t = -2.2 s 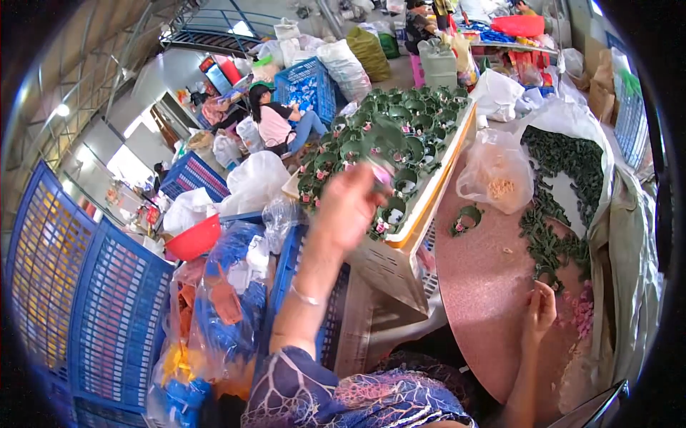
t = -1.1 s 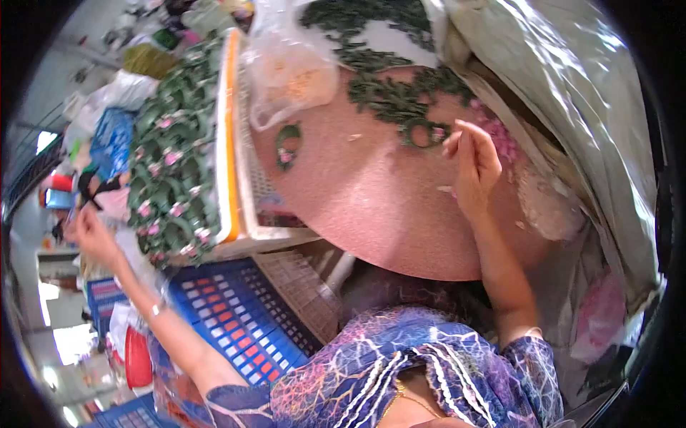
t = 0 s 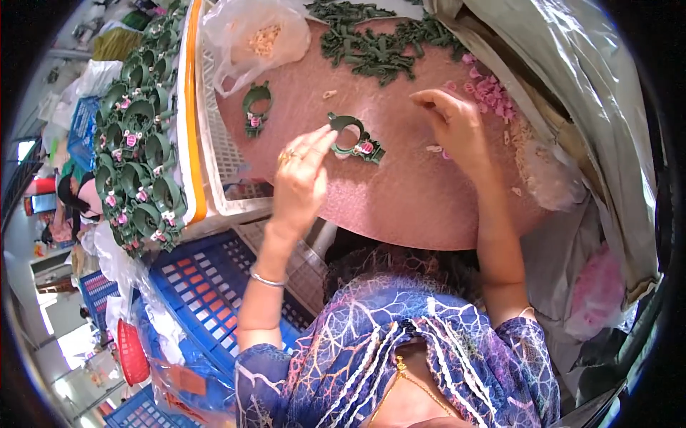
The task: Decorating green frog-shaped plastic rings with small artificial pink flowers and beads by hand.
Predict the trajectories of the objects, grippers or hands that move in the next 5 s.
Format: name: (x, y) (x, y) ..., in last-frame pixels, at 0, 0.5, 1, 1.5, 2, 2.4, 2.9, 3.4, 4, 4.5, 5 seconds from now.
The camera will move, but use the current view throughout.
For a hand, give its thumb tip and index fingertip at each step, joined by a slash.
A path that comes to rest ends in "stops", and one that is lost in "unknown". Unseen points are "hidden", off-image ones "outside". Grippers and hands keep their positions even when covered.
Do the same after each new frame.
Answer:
green frog ring with pink flower: (352, 138) (341, 139) (347, 136) (343, 133) (346, 137) (348, 141) (351, 142) (363, 140) (363, 145) (353, 140) (354, 141)
small beige plastic piece: (434, 149) (435, 150) (384, 164) (379, 169) (364, 136) (356, 155) (359, 152) (368, 149) (365, 152) hidden hidden
left hand: (336, 162)/(330, 141) (375, 166)/(340, 153) (368, 169)/(342, 152) (368, 167)/(342, 144) (362, 175)/(341, 154) (363, 175)/(348, 159) (368, 177)/(346, 159) (370, 178)/(332, 147) (363, 176)/(335, 155) (363, 173)/(330, 148) (365, 177)/(329, 150)
right hand: (426, 110)/(416, 96) (437, 156)/(434, 140) (404, 140)/(392, 130) (389, 173)/(383, 160) (377, 148)/(371, 138) (371, 158)/(363, 153) (375, 152)/(375, 125) (375, 136)/(374, 123) (379, 147)/(389, 134) (376, 154)/(372, 147) (368, 157)/(364, 152)

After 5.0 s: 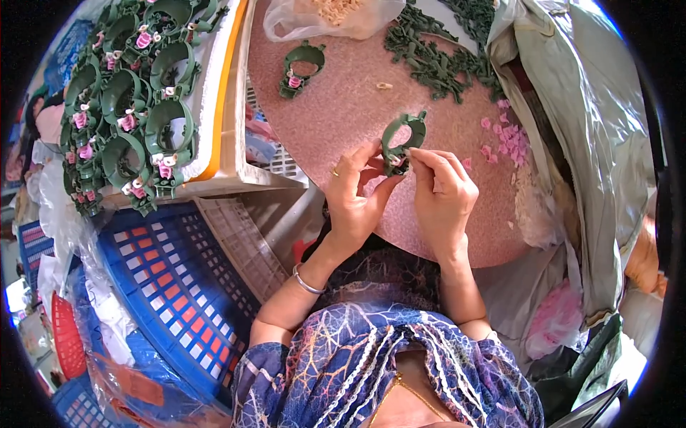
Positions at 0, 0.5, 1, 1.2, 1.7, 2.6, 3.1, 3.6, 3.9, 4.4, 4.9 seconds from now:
green frog ring with pink flower: (402, 140) (406, 141) (415, 142) (413, 142) (377, 179) (384, 205) (397, 195) (405, 182) stops
left hand: (399, 178)/(379, 140) (398, 180)/(381, 140) (404, 182)/(390, 150) (410, 191)/(416, 166) (347, 196)/(359, 188) (382, 240)/(356, 224) (396, 205)/(385, 182) (403, 200)/(391, 174) stops
right hand: (415, 160)/(416, 154) (409, 159)/(430, 137) (424, 145)/(427, 133) (423, 147)/(426, 135) (441, 146)/(441, 136) (377, 157)/(370, 123) (395, 141)/(398, 115) (509, 177)/(511, 170) (494, 133)/(497, 113) (479, 101)/(475, 84) (468, 156)/(470, 146)

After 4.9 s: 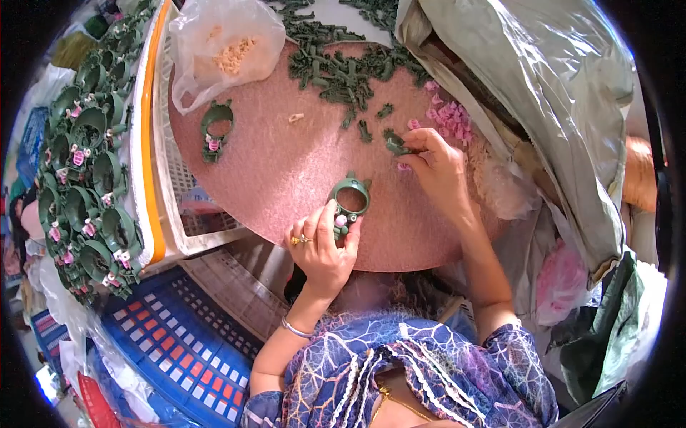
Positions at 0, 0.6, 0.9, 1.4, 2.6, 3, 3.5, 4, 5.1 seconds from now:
small green plastic limb piece: (394, 142) (367, 213) (365, 215) (366, 216) hidden hidden hidden hidden hidden
small green plastic limb piece: hidden (394, 133) (394, 133) (394, 133) (394, 133) (396, 132) (390, 140) (361, 205) hidden
right hand: (403, 154)/(402, 144) (378, 215)/(374, 205) (375, 218)/(373, 209) (376, 219)/(373, 210) (369, 210)/(370, 201) (388, 146)/(385, 134) (393, 136)/(381, 128) (354, 198)/(358, 188) (327, 165)/(298, 135)

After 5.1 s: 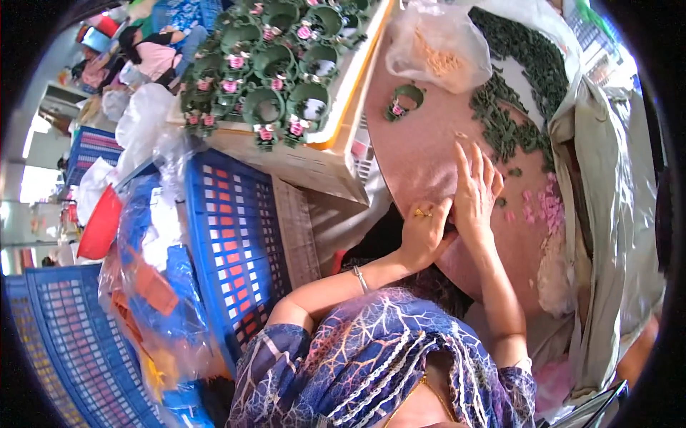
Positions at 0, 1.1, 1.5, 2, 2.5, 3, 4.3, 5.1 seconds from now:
green frog ring with pink flower: hidden (209, 14) (234, 29) hidden hidden hidden hidden hidden
green frog ring with pink flower: (404, 102) (404, 102) (404, 102) (404, 102) (404, 96) (454, 150) (456, 167) (466, 169)
left hand: (456, 230)/(450, 197) (196, 15)/(206, 18) (237, 29)/(236, 25) outside (408, 125)/(399, 99) (442, 179)/(435, 142) (451, 201)/(444, 160) (453, 203)/(458, 168)
right hand: (464, 180)/(461, 146) (504, 175)/(505, 167) (502, 189)/(501, 181) (509, 188)/(510, 180) (516, 183)/(522, 174) (512, 183)/(513, 176) (486, 212)/(487, 201) (472, 188)/(470, 183)

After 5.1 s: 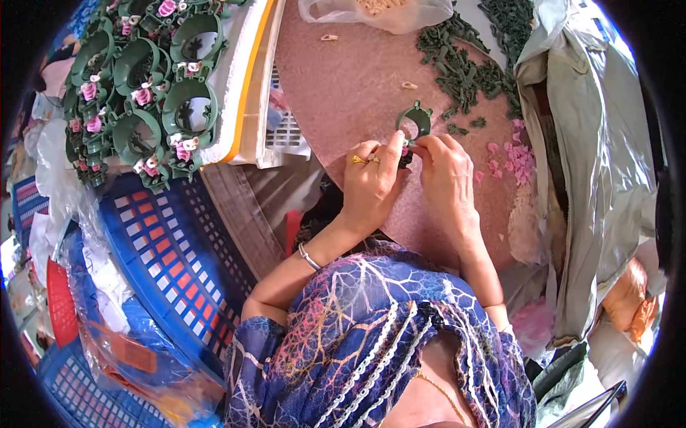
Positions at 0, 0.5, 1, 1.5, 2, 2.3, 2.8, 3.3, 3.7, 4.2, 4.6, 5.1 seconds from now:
green frog ring with pink flower: (413, 131) (417, 136) (405, 130) (411, 148) (423, 157) (415, 145) (423, 163) (429, 152) (428, 139) (431, 124) (417, 127) (416, 134)
left hand: (401, 170)/(402, 133) (403, 176)/(400, 137) (405, 171)/(392, 144) (414, 191)/(413, 147) (422, 187)/(429, 167) (416, 173)/(423, 143) (414, 190)/(423, 160) (417, 179)/(428, 169) (430, 169)/(429, 144) (421, 183)/(404, 151) outside (414, 402)/(416, 414)
right hand: (422, 151)/(419, 145) (428, 146)/(438, 125) (433, 161)/(443, 149) (431, 161)/(439, 148) (442, 171)/(446, 166) (448, 181)/(458, 180) (435, 188)/(443, 186) (425, 171)/(438, 143) (440, 161)/(432, 146) (435, 134)/(439, 117) (428, 139)/(436, 120) (431, 149)/(438, 131)

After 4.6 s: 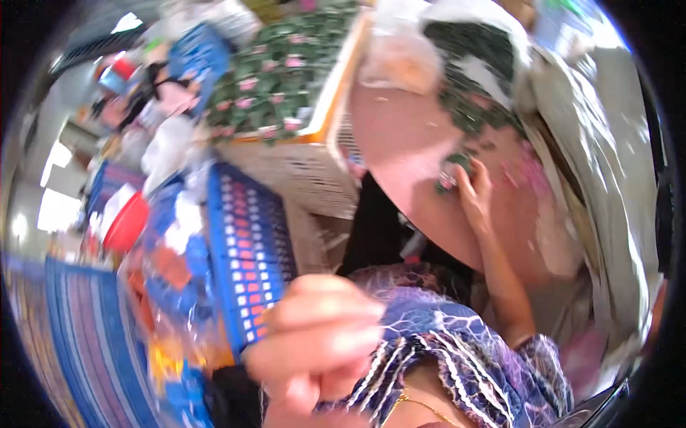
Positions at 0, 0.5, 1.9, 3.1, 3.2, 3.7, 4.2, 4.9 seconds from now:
green frog ring with pink flower: (454, 171) (454, 174) (442, 174) (414, 218) (410, 220) (411, 223) (421, 217) (429, 205)
small green plastic limb piece: hidden hidden (483, 187) (429, 196) (412, 198) (407, 201) (414, 195) (445, 186)
left hand: (396, 369)/(386, 362) (398, 253)/(390, 232) (439, 197)/(428, 169) (392, 218)/(404, 223) (392, 217)/(403, 221) (393, 217)/(404, 225) (408, 215)/(407, 225) (422, 222)/(418, 201)
right hand: (456, 168)/(464, 158) (456, 171)/(465, 165) (484, 191)/(484, 180) (430, 201)/(428, 187) (412, 205)/(410, 192) (406, 209)/(405, 198) (418, 204)/(414, 188) (448, 191)/(441, 180)

